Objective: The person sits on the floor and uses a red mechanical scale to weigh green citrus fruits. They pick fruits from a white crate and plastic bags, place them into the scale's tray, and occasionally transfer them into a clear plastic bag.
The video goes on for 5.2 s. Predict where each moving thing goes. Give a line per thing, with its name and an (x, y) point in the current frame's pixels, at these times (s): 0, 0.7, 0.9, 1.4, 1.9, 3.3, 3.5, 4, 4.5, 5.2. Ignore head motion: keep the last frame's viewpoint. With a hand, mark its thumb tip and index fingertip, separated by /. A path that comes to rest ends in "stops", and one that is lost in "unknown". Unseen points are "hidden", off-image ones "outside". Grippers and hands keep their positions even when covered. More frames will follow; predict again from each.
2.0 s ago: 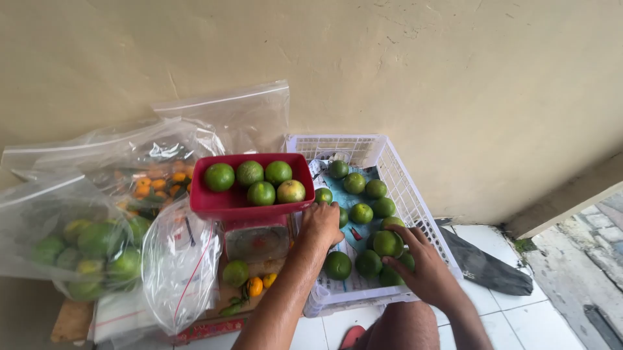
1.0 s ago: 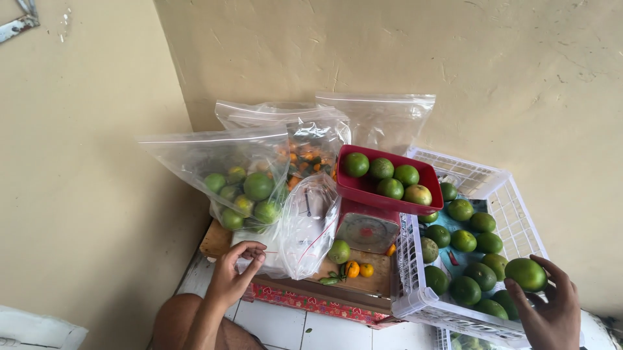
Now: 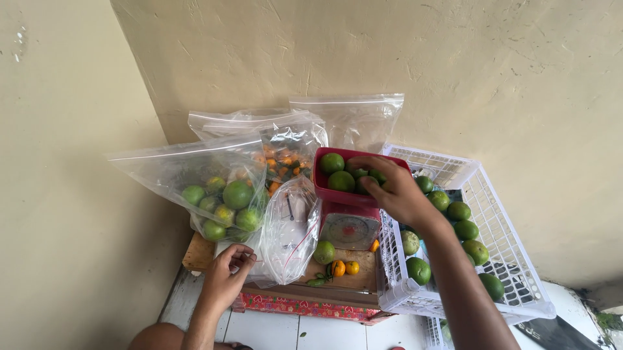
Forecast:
left hand: (253, 258)/(254, 258) (262, 269)/(262, 275) (422, 282)/(406, 284) (423, 244)/(423, 224) (425, 242)/(423, 223) (422, 240)/(419, 226) (418, 240)/(416, 227) (412, 246)/(413, 227) (413, 242)/(417, 226) (439, 239)/(438, 226)
right hand: (363, 179)/(350, 163) (463, 213)/(454, 205) (463, 215)/(453, 209) (466, 223)/(453, 216) (466, 225)/(449, 215) (465, 228)/(451, 226) (465, 227)/(450, 223) (464, 227)/(452, 221) (469, 229)/(463, 219) (438, 241)/(455, 222)

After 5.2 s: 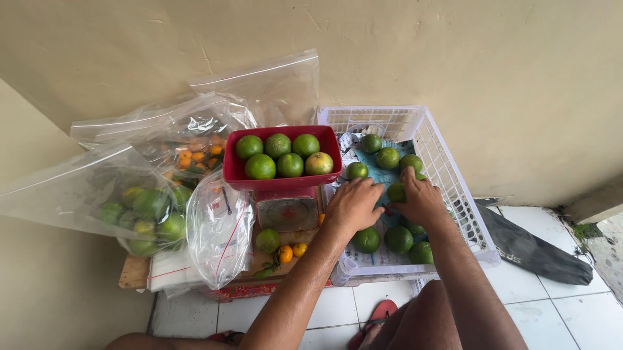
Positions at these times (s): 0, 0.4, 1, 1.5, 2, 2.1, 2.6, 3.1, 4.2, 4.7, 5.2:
green citrus fruit with yellow patch: (397, 192) (399, 179) (264, 125) (254, 141) (259, 143) stops
pale yellow citrus fruit: (319, 164) (319, 164) (319, 164) (319, 164) (319, 164) (319, 164) (319, 164) (319, 164) (296, 145) (241, 180) (202, 205)
left hand: (380, 210)/(378, 194) (324, 281)/(329, 265) (175, 293)/(170, 271) (171, 304)/(169, 283) (173, 300)/(173, 280) (174, 296)/(174, 278) (176, 239)/(176, 231) (174, 260)/(177, 247) (201, 252)/(190, 233) (189, 253)/(173, 231) (184, 254)/(169, 231)
right hand: (390, 206)/(404, 183) (392, 181)/(398, 172) (251, 147)/(252, 118) (240, 155)/(233, 128) (340, 208)/(344, 187) (348, 210)/(349, 191) (343, 213)/(341, 201) (344, 216)/(343, 203) (290, 151)/(308, 121) (217, 215)/(202, 202) (210, 251)/(202, 250)

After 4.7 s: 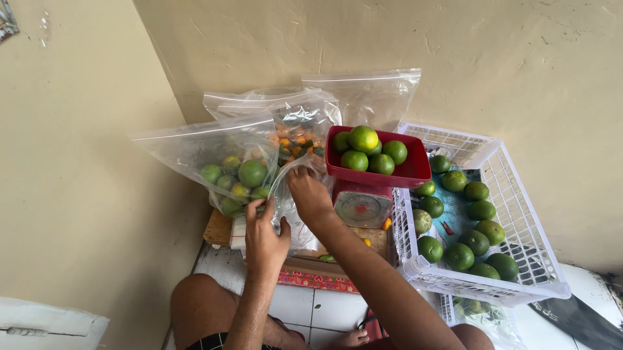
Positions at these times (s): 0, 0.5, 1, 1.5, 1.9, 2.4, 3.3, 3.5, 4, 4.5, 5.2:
green citrus fruit with yellow patch: (363, 139) (363, 139) (365, 137) (384, 145) (430, 179) (425, 192) (415, 198) (412, 197) (304, 200) (318, 185) (321, 197)
pale yellow citrus fruit: (345, 167) (296, 183) (296, 183) (296, 183) (296, 183) (296, 183) (296, 183) (296, 183) hidden hidden hidden
left hand: (283, 221)/(273, 198) (280, 221)/(271, 198) (283, 220)/(272, 198) (289, 220)/(279, 199) (292, 223)/(286, 204) (296, 221)/(289, 200) (297, 219)/(282, 198) (295, 221)/(282, 198) (282, 223)/(278, 196) (284, 221)/(279, 193) (290, 222)/(282, 197)
right hand: (302, 195)/(295, 181) (314, 221)/(307, 218) (361, 152)/(365, 120) (377, 157)/(398, 123) (423, 191)/(456, 164) (419, 204)/(455, 176) (407, 210)/(443, 183) (403, 210)/(433, 187) (312, 215)/(303, 191) (307, 200)/(304, 196) (402, 213)/(399, 196)

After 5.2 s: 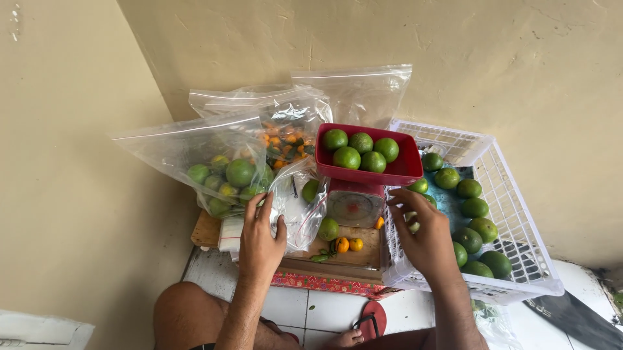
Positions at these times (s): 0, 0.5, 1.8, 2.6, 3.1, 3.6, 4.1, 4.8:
large green citrus fruit: (347, 158) (347, 158) (347, 158) (347, 158) (351, 157) (305, 198) (304, 193) hidden
left hand: (280, 221)/(272, 195) (274, 213)/(265, 188) (287, 220)/(280, 197) (352, 171)/(352, 154) (357, 169)/(349, 152) (307, 217)/(313, 188) (298, 183)/(303, 181) (352, 153)/(349, 150)
right hand: (394, 210)/(390, 192) (332, 243)/(327, 221) (380, 222)/(377, 214) (397, 181)/(391, 169) (414, 178)/(412, 159) stops

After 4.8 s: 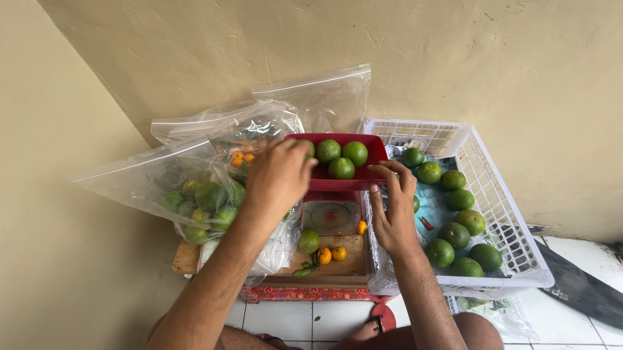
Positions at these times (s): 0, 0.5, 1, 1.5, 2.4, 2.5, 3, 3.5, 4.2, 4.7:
green citrus fruit: (341, 168) (345, 168) (344, 168) (305, 152) hidden hidden hidden hidden hidden (265, 233)
green citrus fruit: (305, 149) (305, 149) (305, 149) (305, 149) (305, 149) (305, 149) (305, 149) (304, 151) (260, 217) hidden
left hand: (311, 163)/(309, 160) (340, 178)/(353, 156) (342, 179)/(352, 157) (301, 170)/(310, 136) (279, 221)/(283, 226) (279, 221)/(282, 227) (286, 202)/(288, 199) (307, 167)/(304, 145) (269, 233)/(272, 204) (258, 232)/(263, 225)

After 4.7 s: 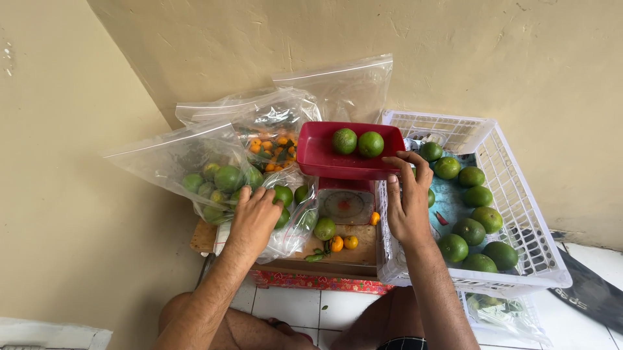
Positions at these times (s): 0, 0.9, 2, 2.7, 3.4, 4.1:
green citrus fruit: (370, 144) (370, 144) (358, 129) (278, 214) stops
left hand: (272, 215)/(277, 209) (264, 209)/(269, 193) (256, 256)/(248, 231) (259, 258)/(249, 231) (259, 259)/(252, 232) (278, 211)/(281, 212)
right hand: (397, 174)/(384, 161) (396, 174)/(384, 160) (354, 143)/(365, 115) (280, 228)/(277, 205) (368, 205)/(364, 201) (375, 206)/(366, 205)

